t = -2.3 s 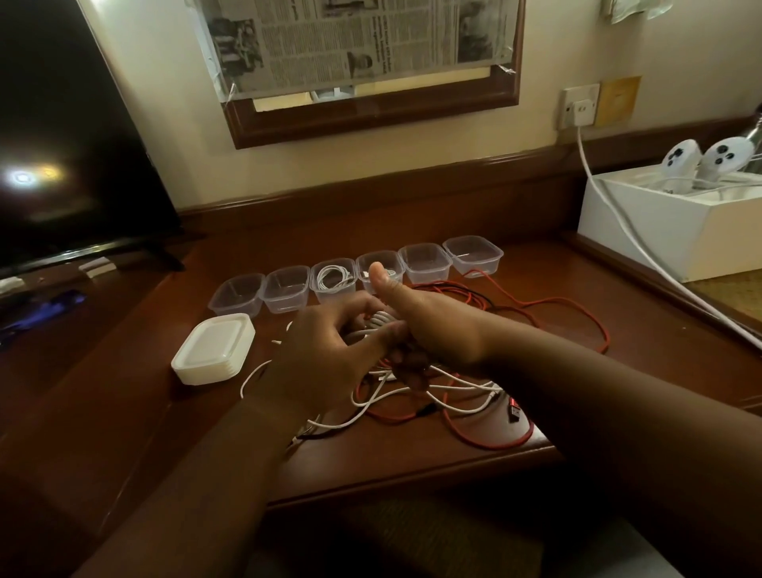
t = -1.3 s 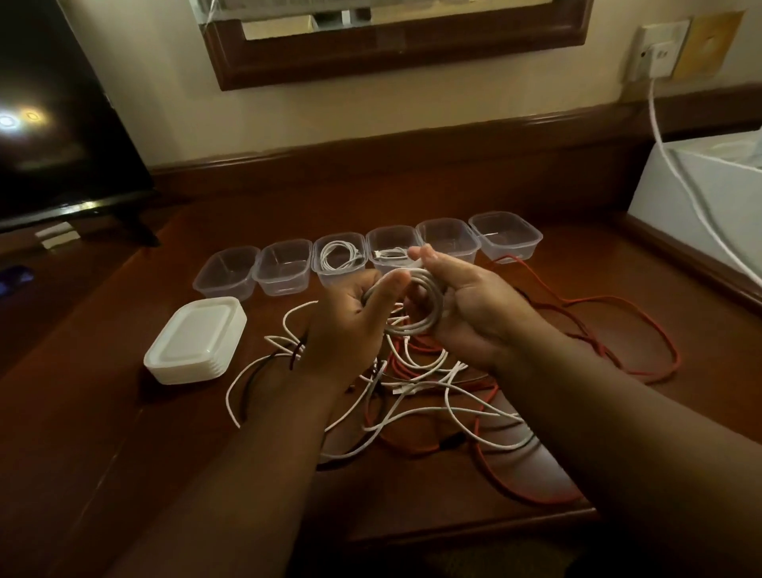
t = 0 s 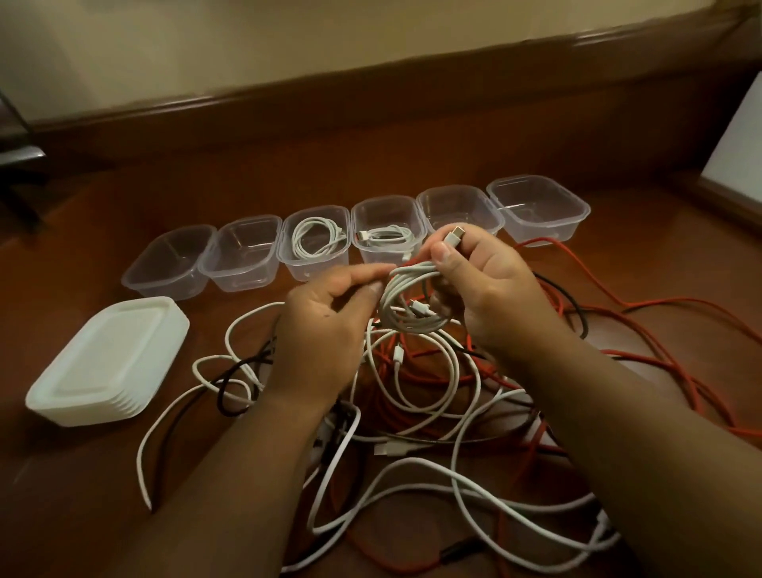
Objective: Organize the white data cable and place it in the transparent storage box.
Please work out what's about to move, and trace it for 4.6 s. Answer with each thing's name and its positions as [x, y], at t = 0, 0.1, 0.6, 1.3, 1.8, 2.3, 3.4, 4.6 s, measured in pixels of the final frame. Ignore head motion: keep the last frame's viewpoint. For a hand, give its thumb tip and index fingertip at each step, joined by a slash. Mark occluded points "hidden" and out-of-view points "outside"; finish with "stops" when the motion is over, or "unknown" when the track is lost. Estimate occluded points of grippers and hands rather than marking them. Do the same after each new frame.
white data cable: [413, 296] [415, 290] [420, 295] [420, 299] [429, 278] [430, 273] [394, 277] [388, 306]
left hand: [375, 278]/[398, 264] [377, 282]/[410, 262] [403, 295]/[425, 295] [407, 298]/[415, 284] [391, 287]/[394, 278] [385, 277]/[386, 271] [377, 278]/[379, 266] [374, 292]/[370, 279]
right hand: [430, 249]/[416, 259] [438, 243]/[424, 253] [428, 251]/[418, 256] [427, 254]/[416, 262] [459, 240]/[440, 245] [461, 237]/[441, 238] [420, 258]/[417, 264] [411, 301]/[401, 297]

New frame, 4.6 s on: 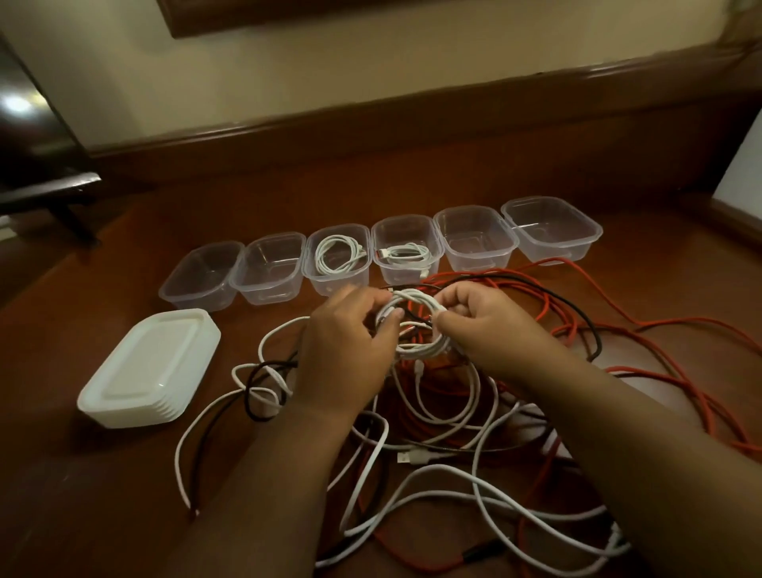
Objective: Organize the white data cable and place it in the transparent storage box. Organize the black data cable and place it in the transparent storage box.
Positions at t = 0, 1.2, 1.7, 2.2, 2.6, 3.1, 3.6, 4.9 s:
white data cable: [412, 322] [324, 250] [329, 251] [331, 254] [339, 260] stops
black data cable: [269, 386] [269, 386] [269, 386] [269, 386] [269, 386] [319, 315] [321, 186] [421, 148]
left hand: [399, 309]/[394, 296] [313, 242]/[312, 221] [309, 269]/[305, 256] [322, 272]/[317, 268] [317, 355]/[298, 368] [300, 283]/[277, 306] [304, 280]/[297, 328] outside/[372, 43]
right hand: [433, 317]/[423, 314] [336, 233]/[335, 239] [337, 234]/[337, 237] [336, 240]/[341, 235] [360, 334]/[362, 333] [344, 380]/[363, 324] [461, 94]/[400, 147] [340, 211]/[341, 255]

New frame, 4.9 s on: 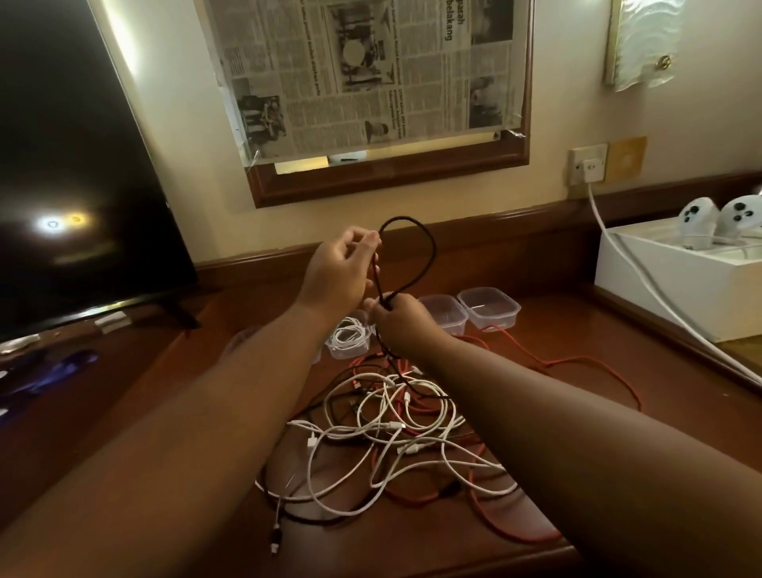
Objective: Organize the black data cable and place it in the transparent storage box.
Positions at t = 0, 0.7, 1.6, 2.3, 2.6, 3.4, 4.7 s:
black data cable: [399, 274] [429, 250] [403, 272] [418, 315] [433, 323] [237, 356] [442, 438]
left hand: [368, 232]/[380, 243] [354, 303]/[356, 313] [397, 187]/[423, 181] [357, 313]/[359, 314] [353, 293]/[363, 285] [341, 311]/[314, 374] [408, 325]/[421, 384]
right hand: [365, 299]/[364, 320] [407, 254]/[407, 272] [353, 297]/[354, 292] [415, 289]/[396, 300] [426, 296]/[404, 302] [417, 531]/[366, 437] [419, 314]/[417, 355]

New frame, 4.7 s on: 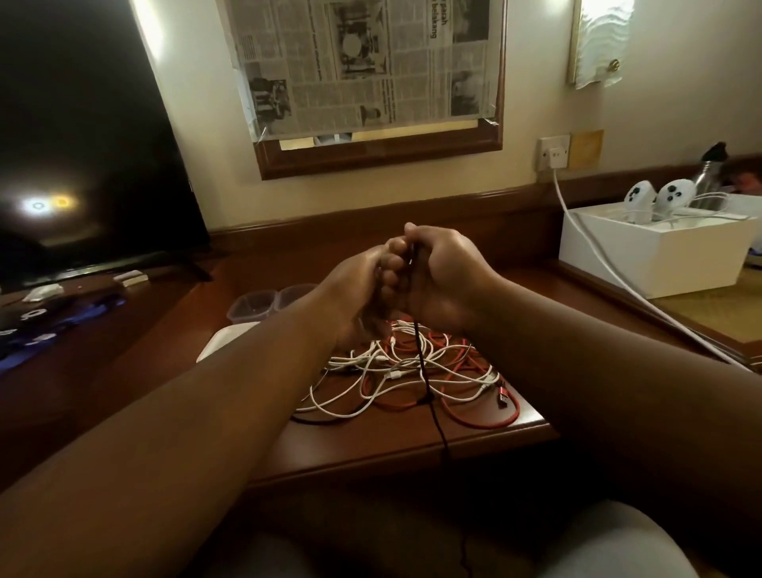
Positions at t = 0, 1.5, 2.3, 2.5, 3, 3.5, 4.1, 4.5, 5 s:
black data cable: [417, 322] [403, 290] [411, 274] [369, 316] [415, 244] [397, 315] [394, 330] [396, 327] [403, 311]
left hand: [394, 245]/[402, 275] [411, 329]/[424, 339] [403, 328]/[411, 321] [389, 319]/[390, 310] [409, 311]/[423, 314] [408, 311]/[378, 274] [404, 285]/[402, 302] [398, 271]/[397, 311] [392, 264]/[391, 300]
right hand: [402, 231]/[400, 250] [414, 235]/[397, 259] [395, 252]/[405, 301] [369, 287]/[394, 339] [392, 222]/[389, 268] [376, 274]/[383, 334] [383, 276]/[383, 313] [395, 304]/[379, 309] [410, 298]/[394, 297]

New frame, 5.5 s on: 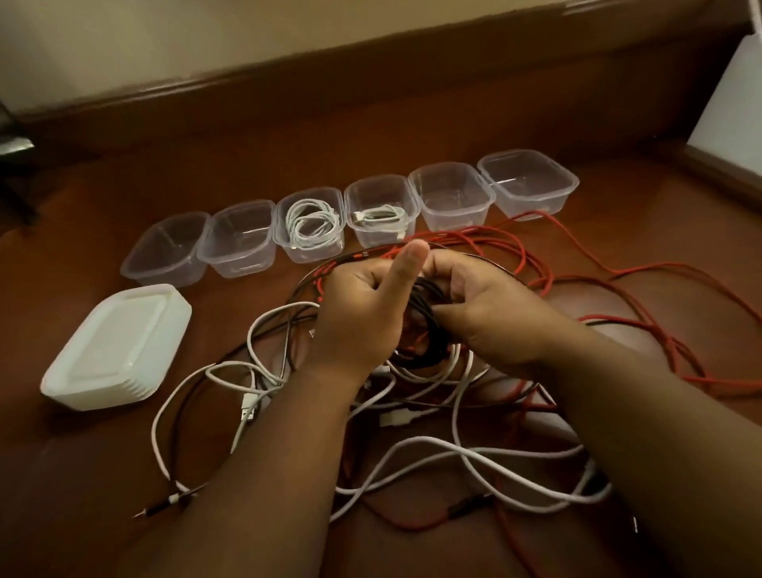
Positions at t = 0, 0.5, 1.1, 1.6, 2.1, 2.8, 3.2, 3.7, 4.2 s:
black data cable: [420, 322] [422, 319] [428, 290] [433, 285] [444, 293] [447, 302] [463, 292] [463, 267] [459, 274]
left hand: [425, 237]/[386, 315] [414, 241]/[387, 309] [412, 223]/[426, 271] [433, 254]/[434, 264] [445, 262]/[457, 270] [454, 272]/[442, 288] [432, 262]/[424, 269] [446, 256]/[429, 218] [455, 277]/[450, 239]
right hand: [420, 317]/[399, 294] [415, 285]/[405, 306] [436, 253]/[414, 256] [447, 238]/[428, 243] [449, 226]/[444, 278] [442, 241]/[446, 284] [462, 224]/[471, 269] [484, 206]/[459, 233] [476, 209]/[447, 240]

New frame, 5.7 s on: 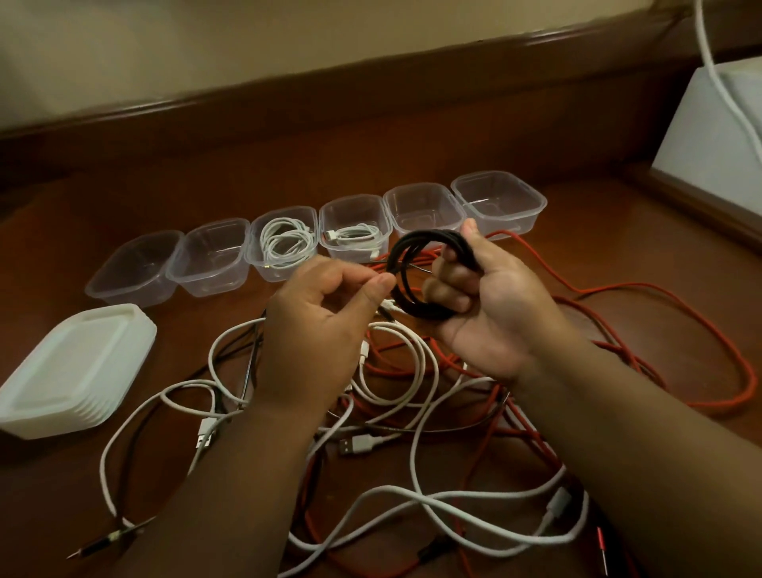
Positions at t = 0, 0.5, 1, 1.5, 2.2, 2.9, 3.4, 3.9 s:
black data cable: [429, 274] [414, 278] [396, 279] [390, 276] [396, 294] [337, 273] [262, 365] [198, 301]
left hand: [384, 276]/[383, 281] [371, 274]/[382, 264] [352, 271]/[371, 269] [347, 264]/[359, 258] [376, 290]/[378, 254] [302, 258]/[301, 268] [143, 405]/[161, 393] [185, 283]/[170, 272]
right hand: [465, 223]/[450, 256] [453, 236]/[404, 249] [421, 237]/[394, 260] [410, 250]/[404, 255] [407, 265]/[402, 286] [355, 252]/[347, 278] [302, 306]/[272, 317] [191, 267]/[186, 287]

